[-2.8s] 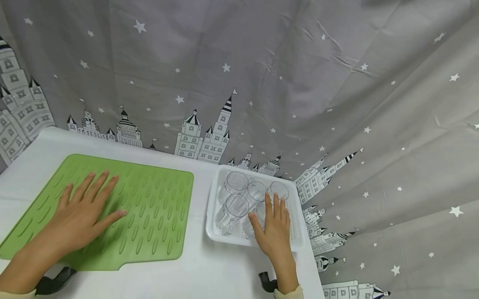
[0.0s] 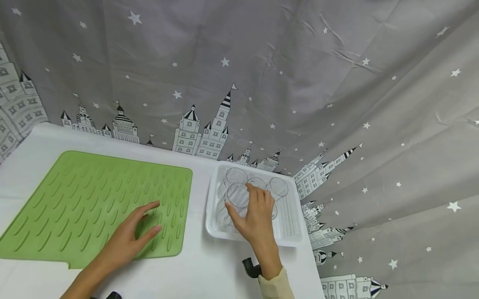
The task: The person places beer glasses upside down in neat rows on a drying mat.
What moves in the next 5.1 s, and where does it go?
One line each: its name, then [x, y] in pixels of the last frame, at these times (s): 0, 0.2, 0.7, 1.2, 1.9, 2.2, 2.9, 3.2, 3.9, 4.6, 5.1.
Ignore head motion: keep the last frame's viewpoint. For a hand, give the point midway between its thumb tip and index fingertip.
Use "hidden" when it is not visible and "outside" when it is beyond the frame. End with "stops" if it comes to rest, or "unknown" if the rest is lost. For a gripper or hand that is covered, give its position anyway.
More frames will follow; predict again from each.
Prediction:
clear glass beer mug: [231, 207] [232, 204] [231, 201] [227, 199] [203, 200] [193, 203] [179, 209] [176, 212] [175, 212] [177, 216] [179, 215]
left hand: [153, 214] [154, 214] [153, 213] [157, 214] [160, 215] [163, 214] [167, 216] [167, 219] [167, 219] [163, 221] [163, 221]
right hand: [228, 194] [228, 191] [226, 189] [221, 186] [196, 188] [185, 191] [171, 198] [167, 200] [170, 199] [180, 203] [185, 203]

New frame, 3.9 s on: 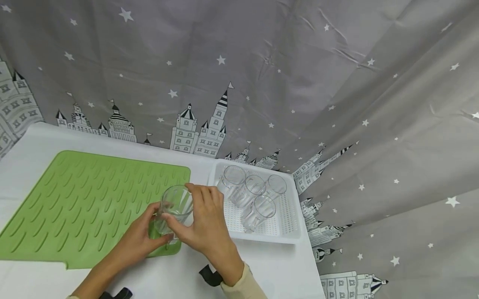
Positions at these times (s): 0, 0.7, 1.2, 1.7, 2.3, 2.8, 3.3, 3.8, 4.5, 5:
clear glass beer mug: [173, 211] [175, 215] [176, 215] [178, 213] [179, 212] [179, 213] [179, 214] [178, 213] [149, 218] [147, 218]
left hand: [164, 219] [161, 220] [160, 220] [160, 219] [160, 219] [160, 219] [158, 220] [156, 218] [140, 208] [139, 209]
right hand: [167, 199] [177, 202] [182, 202] [188, 199] stops

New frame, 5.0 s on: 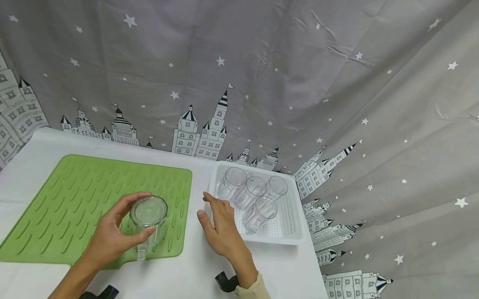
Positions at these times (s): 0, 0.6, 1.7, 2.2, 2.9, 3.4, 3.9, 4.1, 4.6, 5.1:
clear glass beer mug: [150, 220] [150, 220] [150, 221] [148, 221] [131, 210] [108, 188] [95, 169] [89, 162] [85, 159] [86, 156]
left hand: [143, 212] [143, 213] [143, 213] [141, 213] [126, 201] [101, 176] [88, 156] [84, 149] [79, 146] [79, 142]
right hand: [193, 201] [214, 197] [251, 201] stops

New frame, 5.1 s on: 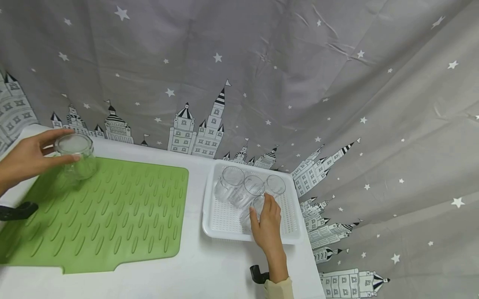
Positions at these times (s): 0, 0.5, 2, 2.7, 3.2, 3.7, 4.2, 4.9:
clear glass beer mug: [257, 213] [257, 213] [257, 213] [257, 213] [257, 214] [258, 213] [262, 212] [266, 209]
left hand: [70, 141] [68, 140] [35, 210] [48, 219] stops
right hand: [249, 200] [249, 200] [249, 200] [250, 202] [251, 204] [252, 203] [258, 200] [261, 196]

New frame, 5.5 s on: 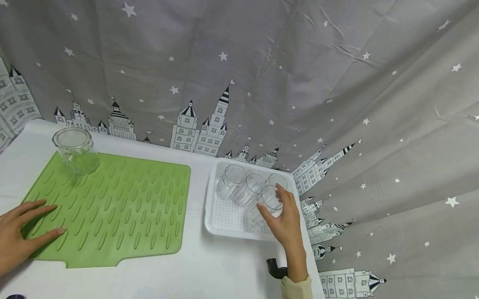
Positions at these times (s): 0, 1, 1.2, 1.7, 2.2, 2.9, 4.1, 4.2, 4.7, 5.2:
clear glass beer mug: [263, 207] [242, 200] [235, 198] [225, 195] [212, 190] [186, 190] [164, 191] stops
left hand: [53, 213] [51, 214] [52, 214] [52, 214] [51, 214] [50, 215] [50, 216] [50, 216] [62, 210] [127, 210]
right hand: [258, 194] [235, 189] [228, 187] [218, 182] [202, 179] [175, 178] [150, 180] stops

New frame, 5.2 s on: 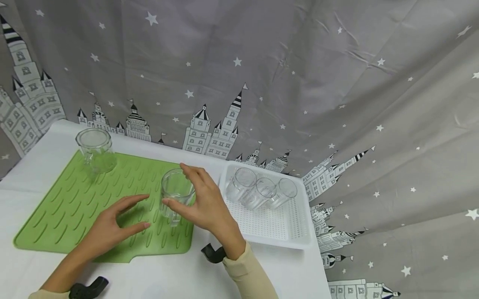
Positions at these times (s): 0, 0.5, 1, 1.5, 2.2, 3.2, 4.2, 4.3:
clear glass beer mug: [177, 194] [175, 195] [173, 198] [174, 198] [178, 198] [175, 200] [167, 202] [159, 205]
left hand: [141, 208] [161, 206] [166, 206] [166, 207] [159, 206] [154, 202] [150, 197] [150, 196]
right hand: [164, 181] [163, 183] [160, 185] [161, 185] [171, 185] [187, 191] [187, 196] [188, 196]

